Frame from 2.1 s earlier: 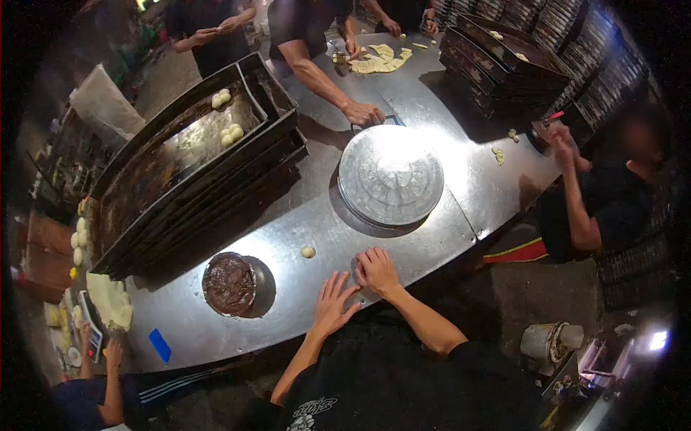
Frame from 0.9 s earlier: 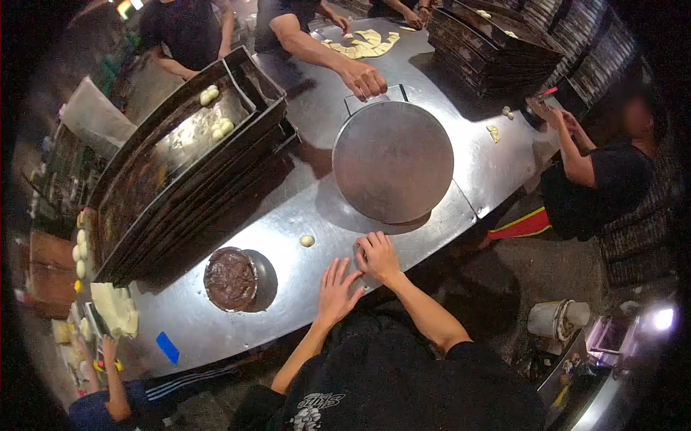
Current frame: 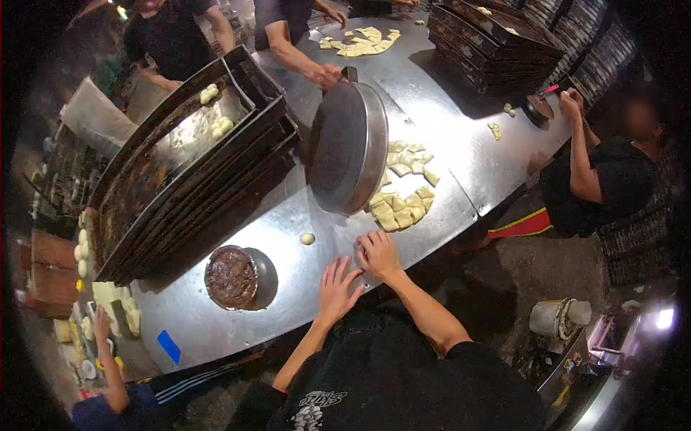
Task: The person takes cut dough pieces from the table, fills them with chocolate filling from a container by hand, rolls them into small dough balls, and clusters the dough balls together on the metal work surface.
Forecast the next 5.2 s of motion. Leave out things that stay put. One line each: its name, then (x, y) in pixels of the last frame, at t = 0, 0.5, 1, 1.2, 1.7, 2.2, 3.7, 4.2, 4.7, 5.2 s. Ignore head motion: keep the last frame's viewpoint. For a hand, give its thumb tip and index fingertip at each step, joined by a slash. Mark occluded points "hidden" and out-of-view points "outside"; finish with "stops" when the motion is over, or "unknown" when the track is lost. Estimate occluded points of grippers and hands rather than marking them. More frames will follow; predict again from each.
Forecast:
pale dough piece: hidden (357, 142) (357, 142) (355, 141) (324, 238) (285, 302) (239, 304) (273, 297) (303, 303) (266, 293)
left hand: (363, 286)/(358, 270) (344, 232)/(340, 221) (354, 161)/(347, 155) (353, 143)/(344, 135) (322, 240)/(310, 234) (283, 306)/(281, 299) (233, 332)/(234, 322) (259, 305)/(258, 287) (305, 306)/(291, 288) (272, 289)/(272, 281)
right hand: (361, 252)/(361, 242) (361, 250)/(362, 241) (360, 250)/(363, 242) (359, 246)/(362, 240) (342, 248)/(337, 232) (282, 246)/(273, 236) (247, 295)/(245, 294) (299, 303)/(281, 277) (317, 291)/(306, 287) (280, 284)/(274, 280)

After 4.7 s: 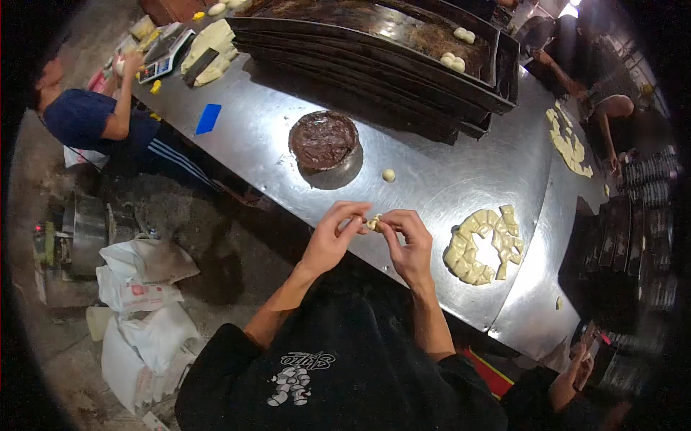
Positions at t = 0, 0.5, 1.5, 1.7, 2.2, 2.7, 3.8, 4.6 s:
pale dough piece: (373, 224) (360, 188) hidden hidden hidden (397, 183) stops
pale dough piece: hidden hidden hidden hidden hidden hidden (473, 223) (321, 176)
left hand: (364, 226)/(373, 204) (355, 185)/(360, 181) (362, 169)/(368, 161) (352, 175)/(357, 167) (340, 185)/(344, 180) (355, 179)/(359, 175) (425, 212)/(431, 208) (311, 178)/(312, 174)
right hand: (380, 230)/(381, 217) (368, 192)/(369, 184) (396, 214)/(399, 205) (380, 214)/(381, 206) (408, 205)/(411, 198) (394, 185)/(401, 172) (474, 219)/(475, 218) (328, 173)/(325, 168)

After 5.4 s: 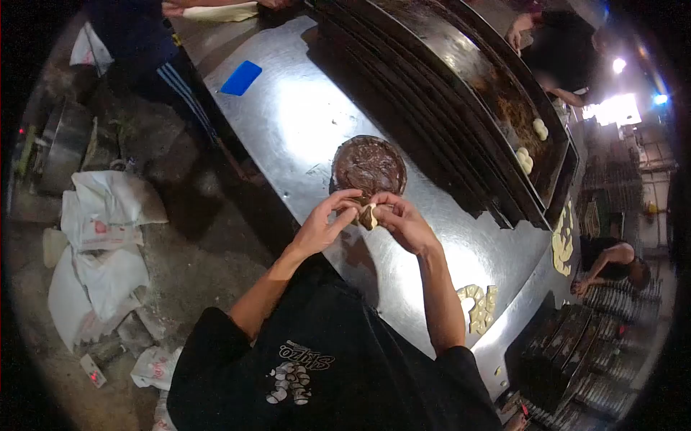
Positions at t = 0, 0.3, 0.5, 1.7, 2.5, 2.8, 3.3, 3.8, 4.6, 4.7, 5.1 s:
pale dough piece: (368, 215) (378, 224) (385, 227) (400, 249) hidden hidden hidden (410, 267) (412, 250) stops
pale dough piece: hidden hidden hidden hidden hidden hidden hidden hidden (462, 298) (457, 292) (408, 267)
left hand: (354, 208)/(358, 195) (365, 199)/(377, 191) (376, 209)/(387, 200) (396, 249)/(395, 244) (389, 264)/(393, 251) (372, 250)/(375, 237) (380, 249)/(386, 240) (381, 240)/(385, 232) (410, 276)/(416, 267) (413, 281)/(419, 271) (406, 263)/(407, 251)
right hand: (373, 210)/(369, 205) (390, 241)/(388, 222) (395, 247)/(400, 225) (408, 262)/(410, 256) (395, 269)/(397, 268) (396, 260)/(402, 256) (398, 275)/(402, 272) (406, 268)/(424, 264) (465, 296)/(459, 297) (461, 292)/(453, 291) (421, 274)/(420, 263)

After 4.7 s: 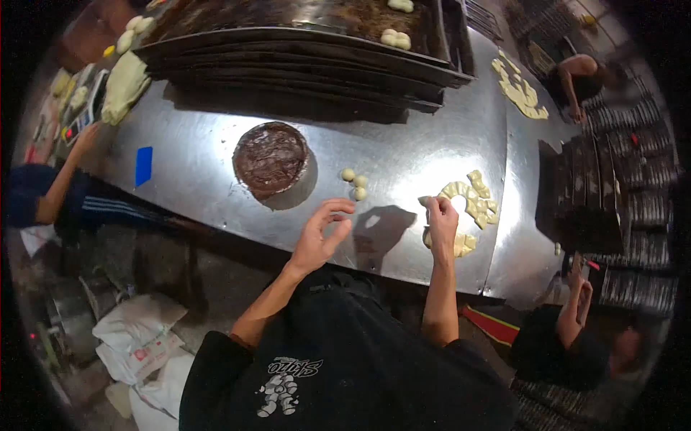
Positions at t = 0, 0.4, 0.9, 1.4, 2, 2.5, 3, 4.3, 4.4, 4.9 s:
pale dough piece: (426, 201) (349, 212) (341, 208) (283, 212) (271, 185) (311, 202) (355, 203) (404, 243) (402, 242) (399, 223)
left hand: (348, 223)/(352, 209) (344, 210)/(342, 198) (330, 210)/(333, 199) (273, 218)/(275, 212) (244, 215)/(248, 207) (278, 191)/(288, 178) (327, 198)/(333, 181) (397, 243)/(395, 233) (397, 241)/(395, 229) (394, 242)/(392, 215)
right hand: (430, 199)/(423, 203) (362, 210)/(358, 200) (356, 208)/(336, 208) (290, 206)/(281, 203) (279, 184)/(273, 180) (326, 198)/(316, 190) (360, 225)/(370, 191) (413, 252)/(415, 242) (413, 250)/(416, 239) (403, 233)/(405, 223)

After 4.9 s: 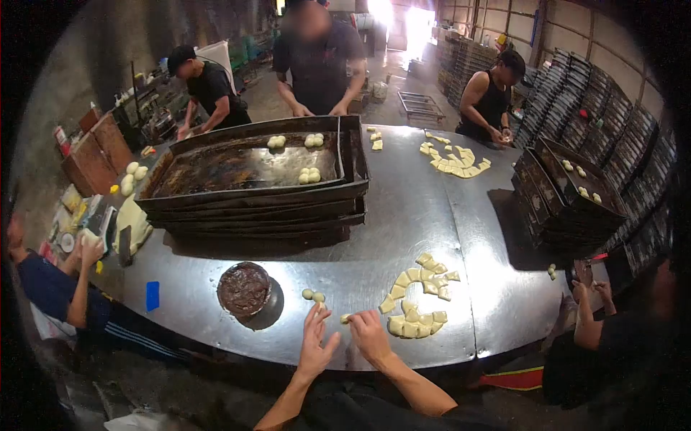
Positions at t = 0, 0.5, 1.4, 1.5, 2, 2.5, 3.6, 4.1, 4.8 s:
small round dough ball: (308, 294) (308, 294) (308, 294) (308, 294) (308, 294) (308, 294) (305, 303) (307, 301) (289, 238)
pale dough piece: (345, 319) hidden hidden hidden (355, 329) (299, 299) (299, 302) (301, 304) hidden
left hand: (337, 333)/(328, 312) (324, 336)/(319, 321) (290, 315)/(289, 306) (292, 314)/(291, 304) (266, 315)/(268, 309) (293, 303)/(293, 296) (306, 312)/(304, 295) (312, 322)/(300, 293) (296, 230)/(294, 226)
right hand: (352, 326)/(351, 318) (340, 342)/(338, 337) (349, 325)/(348, 316) (347, 332)/(345, 323) (358, 336)/(360, 324) (308, 306)/(311, 294) (312, 314)/(307, 295) (315, 317)/(322, 291) (345, 310)/(341, 299)

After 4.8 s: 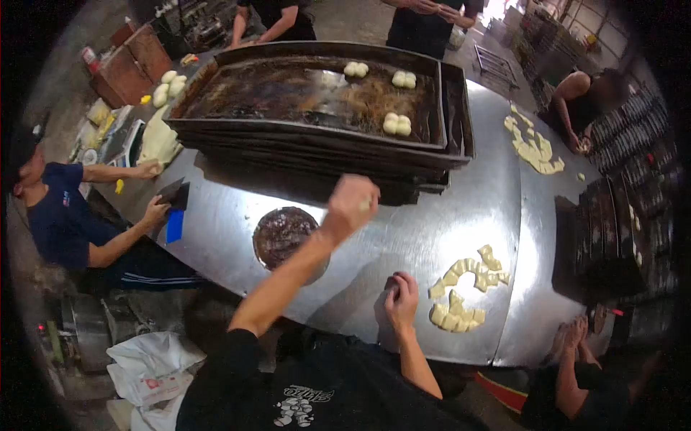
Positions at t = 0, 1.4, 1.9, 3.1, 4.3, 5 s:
small round dough ball: (363, 203) (340, 108) stops
pale dough piece: hidden (441, 314) (444, 311) (277, 283) (328, 305) hidden
pale dough piece: hidden (452, 324) hidden (419, 301) (386, 317) hidden
wedge-shaped dough piece: hidden (457, 299) (457, 301) (400, 283) stops
left hand: (374, 195)/(374, 192) (429, 289)/(429, 283) (435, 326)/(442, 317) (276, 289)/(277, 288) (331, 307)/(330, 303) (345, 304)/(344, 296)
right hand: (396, 289)/(396, 277) (391, 317)/(394, 310) (459, 314)/(465, 308) (413, 306)/(414, 301) (384, 322)/(388, 313) (389, 309)/(392, 303)

